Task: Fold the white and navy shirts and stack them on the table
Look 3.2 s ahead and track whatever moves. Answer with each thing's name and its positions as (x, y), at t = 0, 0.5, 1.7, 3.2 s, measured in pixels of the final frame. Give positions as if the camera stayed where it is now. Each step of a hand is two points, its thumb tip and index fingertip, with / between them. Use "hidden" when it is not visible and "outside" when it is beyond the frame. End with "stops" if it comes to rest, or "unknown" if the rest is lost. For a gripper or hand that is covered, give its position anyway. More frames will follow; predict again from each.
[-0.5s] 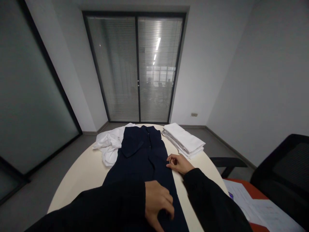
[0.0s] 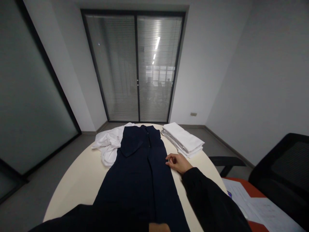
right hand: (167, 163)/(167, 160) (163, 163)/(163, 159) (156, 174)/(152, 159) (156, 173)/(152, 160)

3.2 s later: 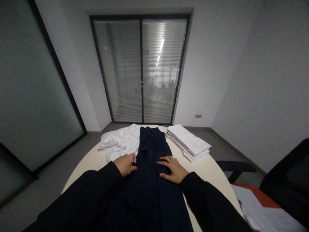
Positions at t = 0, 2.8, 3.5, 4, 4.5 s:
right hand: (161, 176)/(157, 163) (160, 176)/(157, 163) (160, 174)/(153, 172) (158, 176)/(152, 171) (158, 180)/(152, 162)

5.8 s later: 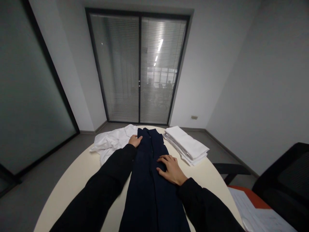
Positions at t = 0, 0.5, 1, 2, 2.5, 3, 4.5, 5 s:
navy shirt: (151, 175) (151, 173) (151, 171) (152, 172) (152, 180) (152, 192) (153, 183) (152, 184)
left hand: (142, 136)/(139, 137) (145, 135)/(143, 135) (147, 136)/(146, 136) (148, 142)/(148, 136) (145, 148)/(143, 144) (139, 172)/(135, 168) (142, 160)/(141, 152) (145, 173)/(145, 170)
right hand: (158, 169)/(158, 162) (158, 167)/(158, 161) (161, 144)/(160, 140) unknown

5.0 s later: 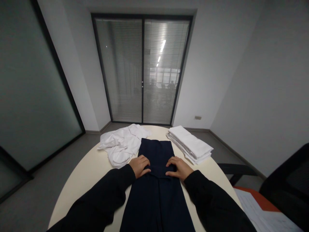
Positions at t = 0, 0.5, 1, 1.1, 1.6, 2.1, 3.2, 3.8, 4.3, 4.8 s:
left hand: (151, 170)/(150, 167) (151, 169)/(151, 160) (151, 166)/(149, 160) (151, 163)/(149, 160) (149, 165)/(151, 158) (146, 166)/(151, 162) (145, 180)/(150, 173) (147, 199)/(148, 191) (147, 201)/(142, 199) (145, 218)/(144, 206)
right hand: (167, 175)/(167, 167) (169, 170)/(168, 162) (168, 166)/(168, 162) (168, 166)/(167, 159) (171, 166)/(164, 159) (171, 166)/(166, 162) (173, 185)/(165, 177) (174, 200)/(170, 193) (170, 210)/(169, 206) (170, 222)/(166, 211)

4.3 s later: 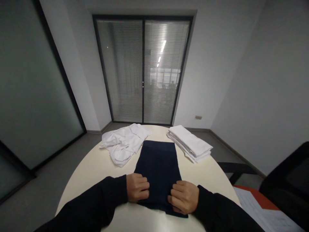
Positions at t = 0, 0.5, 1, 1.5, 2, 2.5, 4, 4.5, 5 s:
navy shirt: (159, 174) (159, 174) (159, 174) (158, 175) (158, 176) (159, 175) (159, 172) (160, 167) (160, 168)
left hand: (148, 196)/(143, 193) (146, 211)/(145, 200) (152, 182)/(151, 179) (151, 183)/(156, 165) (154, 163)/(154, 150) (154, 152)/(153, 145) (148, 153)/(150, 148) (148, 152)/(149, 144) (147, 155)/(147, 151)
right hand: (170, 203)/(169, 200) (170, 215)/(166, 205) (166, 218)/(162, 203) (158, 179)/(155, 161) (160, 158)/(160, 148) (166, 151)/(170, 144) (172, 157)/(170, 146) (173, 155)/(170, 149) (175, 158)/(173, 154)

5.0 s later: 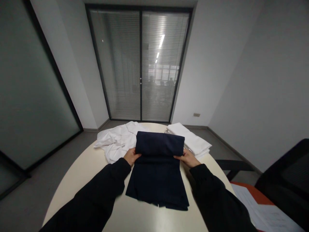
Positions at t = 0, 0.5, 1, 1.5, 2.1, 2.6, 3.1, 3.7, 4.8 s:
navy shirt: (157, 169) (158, 180) (157, 176) (157, 172) (155, 171) (155, 172) (155, 171) (155, 172) (158, 172)
left hand: (144, 155)/(144, 151) (143, 162)/(145, 156) (142, 156)/(144, 154) (141, 157)/(143, 154) (137, 156)/(142, 153) (140, 157)/(143, 154) (136, 148)/(142, 146) (153, 181)/(155, 159) unknown
right hand: (174, 158)/(171, 154) (174, 166)/(169, 158) (172, 160)/(169, 157) (174, 156)/(170, 155) (159, 184)/(156, 179) (155, 191)/(154, 187) (151, 187)/(152, 184) (155, 180)/(158, 157) (169, 164)/(165, 158)

